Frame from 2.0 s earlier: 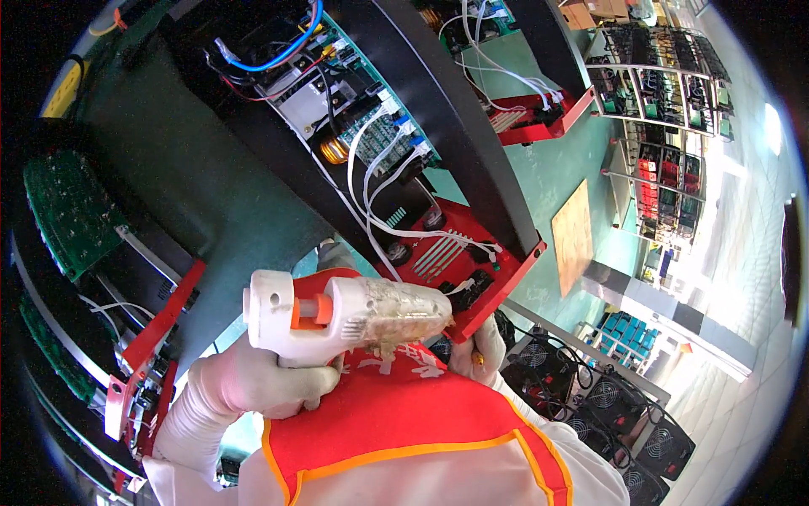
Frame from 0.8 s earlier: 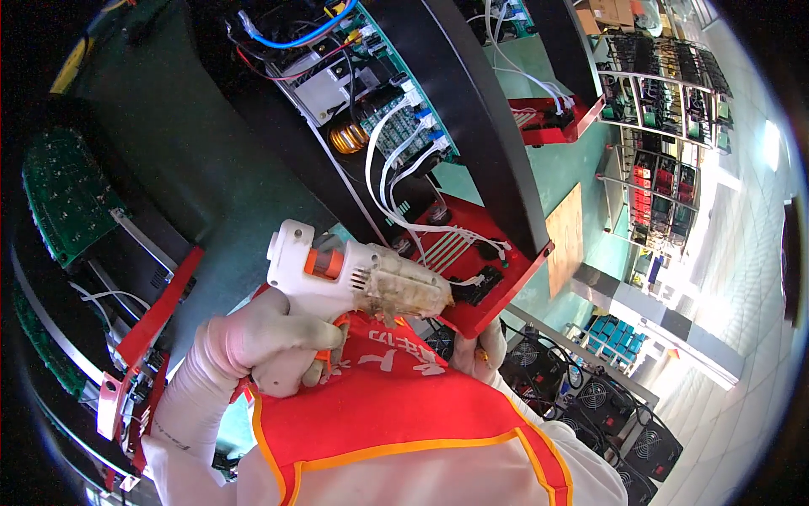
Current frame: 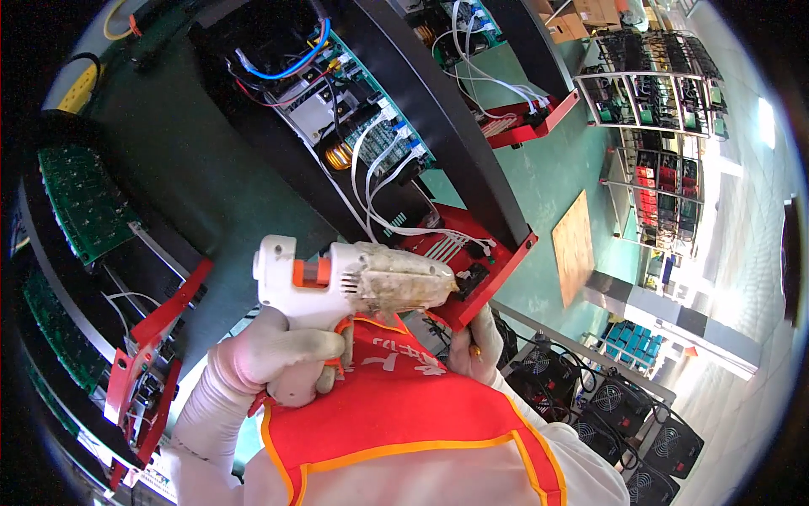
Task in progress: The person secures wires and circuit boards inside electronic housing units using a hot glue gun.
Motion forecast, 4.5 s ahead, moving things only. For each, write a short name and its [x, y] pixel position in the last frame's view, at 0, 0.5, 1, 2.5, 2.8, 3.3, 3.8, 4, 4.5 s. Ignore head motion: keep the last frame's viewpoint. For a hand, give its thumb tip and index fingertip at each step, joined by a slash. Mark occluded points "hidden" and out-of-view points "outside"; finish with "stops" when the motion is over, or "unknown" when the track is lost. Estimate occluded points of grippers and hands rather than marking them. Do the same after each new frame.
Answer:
white hot glue gun: [345, 286] [341, 295] [227, 312] outside [545, 365] [615, 209] [446, 109] [450, 94] [443, 61]
black housing unit with red panel: [383, 154] [380, 153] [211, 105] stops
black housing unit with red panel: [487, 54] [487, 54] [487, 54] [487, 54] [492, 40] [470, 32] [497, 78] [507, 73] [490, 65]
small orange screwdriver: [477, 350] [475, 349] [513, 292] [604, 151] [557, 99] [544, 86] [586, 144] [601, 161] hidden
left hand: [335, 347]/[355, 311] [335, 353]/[354, 314] [257, 393]/[268, 323] outside/[263, 406] [574, 391]/[497, 262] [601, 264]/[548, 172] [491, 192]/[457, 144] [490, 163]/[466, 124] [468, 115]/[459, 98]
right hand: [459, 324]/[467, 284] [459, 326]/[474, 281] [503, 266]/[496, 244] [608, 130]/[590, 118] [558, 85]/[531, 79] [550, 80]/[527, 84] [583, 126]/[570, 133] [594, 136]/[597, 126] [596, 113]/[608, 89]

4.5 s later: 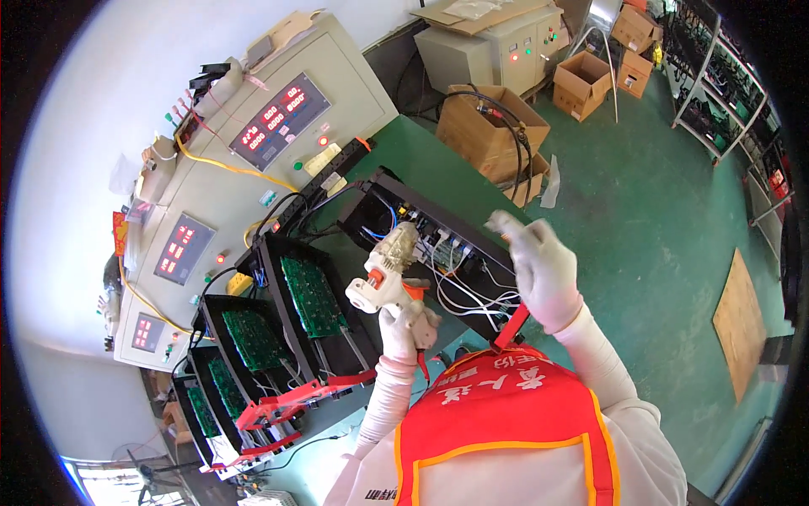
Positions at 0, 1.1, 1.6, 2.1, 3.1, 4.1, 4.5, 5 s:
white hot glue gun: [388, 273] [389, 275] [405, 298] [406, 295] [410, 299] [416, 305] stops
left hand: [416, 302]/[419, 288] [420, 303]/[422, 294] [430, 335]/[435, 326] [431, 332]/[430, 315] [436, 339]/[434, 321] [440, 347]/[430, 321] [437, 345]/[428, 322] [440, 350]/[434, 330]
right hand: [510, 249]/[500, 220] [502, 257]/[484, 235] stops

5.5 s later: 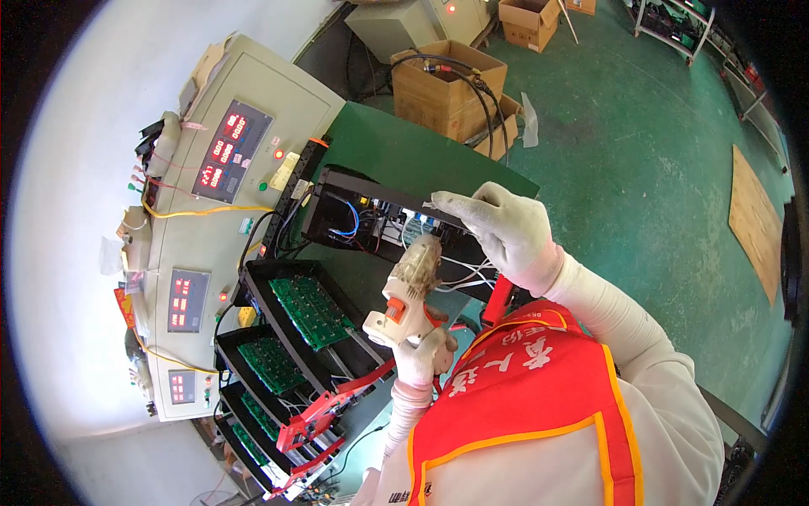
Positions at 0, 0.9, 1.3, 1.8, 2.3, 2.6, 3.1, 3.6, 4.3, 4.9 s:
white hot glue gun: [407, 297] [401, 320] [402, 318] [401, 318] [405, 313] [395, 314] [392, 338] [435, 311] [448, 300] [443, 311]
small orange screwdriver: hidden hidden hidden hidden hidden hidden [575, 290] [568, 333] [557, 330] [560, 328]
left hand: [441, 334]/[433, 313] [434, 352]/[428, 330] [437, 348]/[430, 327] [437, 348]/[428, 325] [436, 346]/[431, 325] [429, 346]/[423, 322] [407, 391]/[422, 350] [428, 363]/[456, 336] [443, 346]/[468, 335] [431, 351]/[458, 338]
right hand: [477, 223]/[441, 201] [476, 215]/[448, 196] [479, 215]/[449, 194] [478, 213]/[450, 194] [478, 213]/[448, 195] [479, 214]/[446, 195] [547, 289]/[553, 279] [563, 320]/[545, 280] [534, 321]/[548, 290] [538, 319]/[549, 289]

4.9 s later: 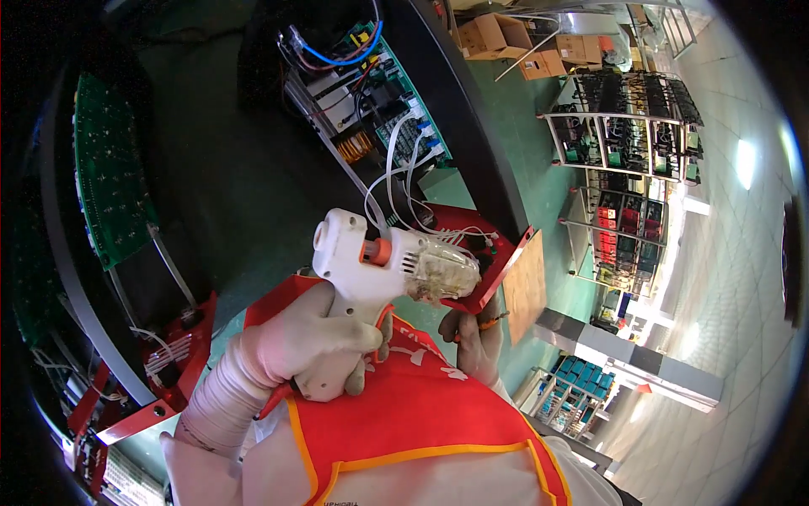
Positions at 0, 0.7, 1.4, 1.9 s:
white hot glue gun: [392, 266] [372, 270] [406, 259] [406, 250]
left hand: [377, 326]/[388, 308] [353, 329]/[368, 312] [394, 333]/[399, 298] [401, 318]/[406, 283]

